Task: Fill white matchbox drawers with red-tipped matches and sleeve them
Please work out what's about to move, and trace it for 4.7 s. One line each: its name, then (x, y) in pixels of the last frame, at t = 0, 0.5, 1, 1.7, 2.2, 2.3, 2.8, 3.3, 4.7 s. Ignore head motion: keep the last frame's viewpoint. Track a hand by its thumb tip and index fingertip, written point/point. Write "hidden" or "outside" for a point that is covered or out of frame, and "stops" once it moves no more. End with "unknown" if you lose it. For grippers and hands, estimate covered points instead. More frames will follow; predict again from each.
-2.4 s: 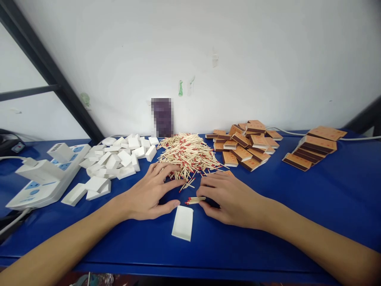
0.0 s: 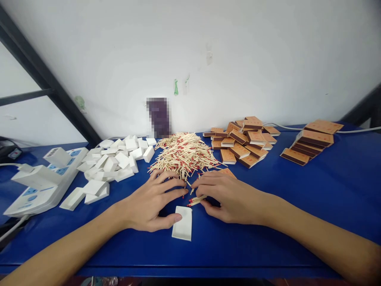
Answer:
left hand: (180, 216)/(190, 195) (181, 214)/(190, 193) (183, 216)/(191, 191) (180, 213)/(187, 195) (179, 204)/(174, 204) (179, 204)/(173, 206) (180, 211)/(187, 201) (180, 216)/(190, 203) (174, 186)/(185, 184)

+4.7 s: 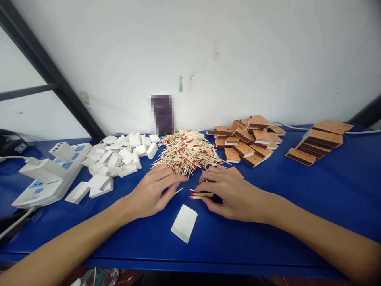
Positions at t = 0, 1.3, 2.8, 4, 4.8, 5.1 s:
left hand: (178, 183)/(189, 181) (170, 194)/(179, 193) (185, 231)/(197, 222) (188, 208)/(195, 196) (187, 208)/(192, 198) (188, 211)/(192, 198)
right hand: (206, 197)/(198, 198) (210, 188)/(203, 190) (212, 191)/(201, 196) (211, 192)/(198, 196) (211, 194)/(206, 200) (212, 195)/(205, 201)

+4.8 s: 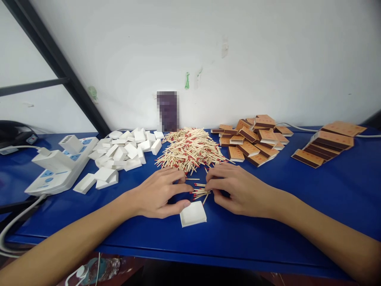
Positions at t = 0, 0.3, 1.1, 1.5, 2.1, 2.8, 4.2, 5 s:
left hand: (190, 203)/(194, 194) (190, 205)/(194, 194) (191, 211)/(197, 196) (192, 209)/(198, 192) (189, 211)/(197, 197) (190, 211)/(198, 193) (191, 231)/(182, 205) (194, 194)/(193, 188)
right hand: (214, 190)/(208, 196) (214, 192)/(208, 197) (213, 195)/(202, 197) (215, 192)/(206, 196) (215, 194)/(206, 201) (217, 193)/(207, 196) (207, 191)/(199, 193) (199, 191)/(194, 193)

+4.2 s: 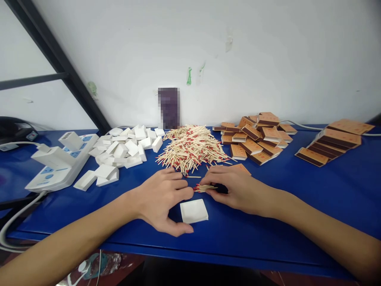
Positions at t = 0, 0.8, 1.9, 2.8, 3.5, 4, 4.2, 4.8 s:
bunch of red-tipped matches: (205, 188) (199, 187) (197, 188) (197, 187) (196, 213) (198, 214) stops
left hand: (192, 229)/(183, 203) (195, 192)/(194, 186) (194, 190)/(188, 191) (193, 189)/(186, 191) (197, 244)/(185, 205) (185, 217)/(182, 210) (180, 210)/(180, 211) (192, 216)/(185, 208)
right hand: (208, 189)/(200, 191) (201, 189)/(195, 191) (201, 190)/(194, 192) (200, 186)/(196, 192) (209, 210)/(205, 220) (210, 210)/(206, 220) (210, 209)/(206, 221) (210, 213)/(206, 224)

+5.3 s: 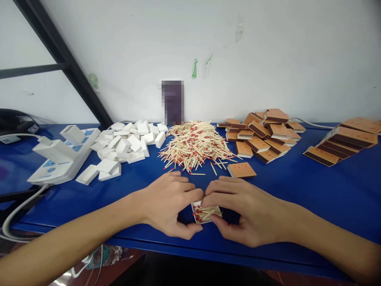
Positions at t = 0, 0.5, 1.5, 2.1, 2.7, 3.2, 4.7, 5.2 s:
white matchbox drawer: (206, 211) (196, 191) (205, 197) (208, 193) (202, 196) stops
bunch of red-tipped matches: (206, 213) (196, 191) (205, 200) (208, 194) (202, 198) (200, 198) (199, 201) (199, 201)
left hand: (200, 231)/(192, 206) (191, 204)/(187, 192) (190, 183)/(189, 179) (192, 197)/(198, 189) (195, 202)/(193, 193) (196, 201)/(190, 194) (186, 177)/(190, 180) (186, 177)/(192, 178)
right hand: (216, 215)/(204, 215) (212, 206)/(204, 191) (214, 198)/(206, 187) (214, 199)/(208, 189) (208, 202)/(201, 191) (208, 203)/(205, 198) (221, 167)/(219, 170) (220, 170)/(212, 171)

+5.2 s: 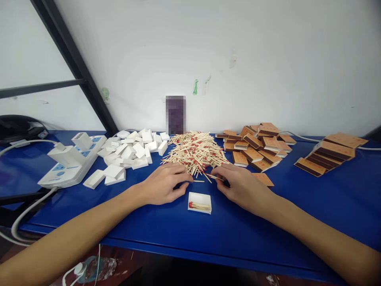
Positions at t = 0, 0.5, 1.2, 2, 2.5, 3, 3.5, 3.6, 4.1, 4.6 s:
white matchbox drawer: (199, 203) (199, 203) (199, 203) (199, 203) (199, 203) (199, 213) stops
bunch of red-tipped matches: (199, 207) (199, 207) (199, 207) (199, 207) (199, 207) (198, 217) stops
small bunch of red-tipped matches: (215, 177) (203, 182) (204, 189) (205, 188) (205, 190) (203, 199) (203, 193) stops
left hand: (188, 183)/(193, 184) (186, 184)/(197, 184) (186, 184)/(193, 186) (186, 185)/(197, 186) (177, 171)/(182, 174) (188, 178)/(191, 174) (182, 175)/(186, 176) (176, 173)/(178, 175) (170, 174)/(174, 179) (171, 181)/(175, 183)
right hand: (219, 178)/(211, 178) (215, 183)/(208, 186) (215, 180)/(208, 183) (213, 183)/(207, 187) (210, 191)/(203, 194) (209, 199)/(202, 204) (214, 181)/(206, 180) (215, 182)/(206, 179) (213, 188)/(202, 188) (214, 185)/(201, 185)

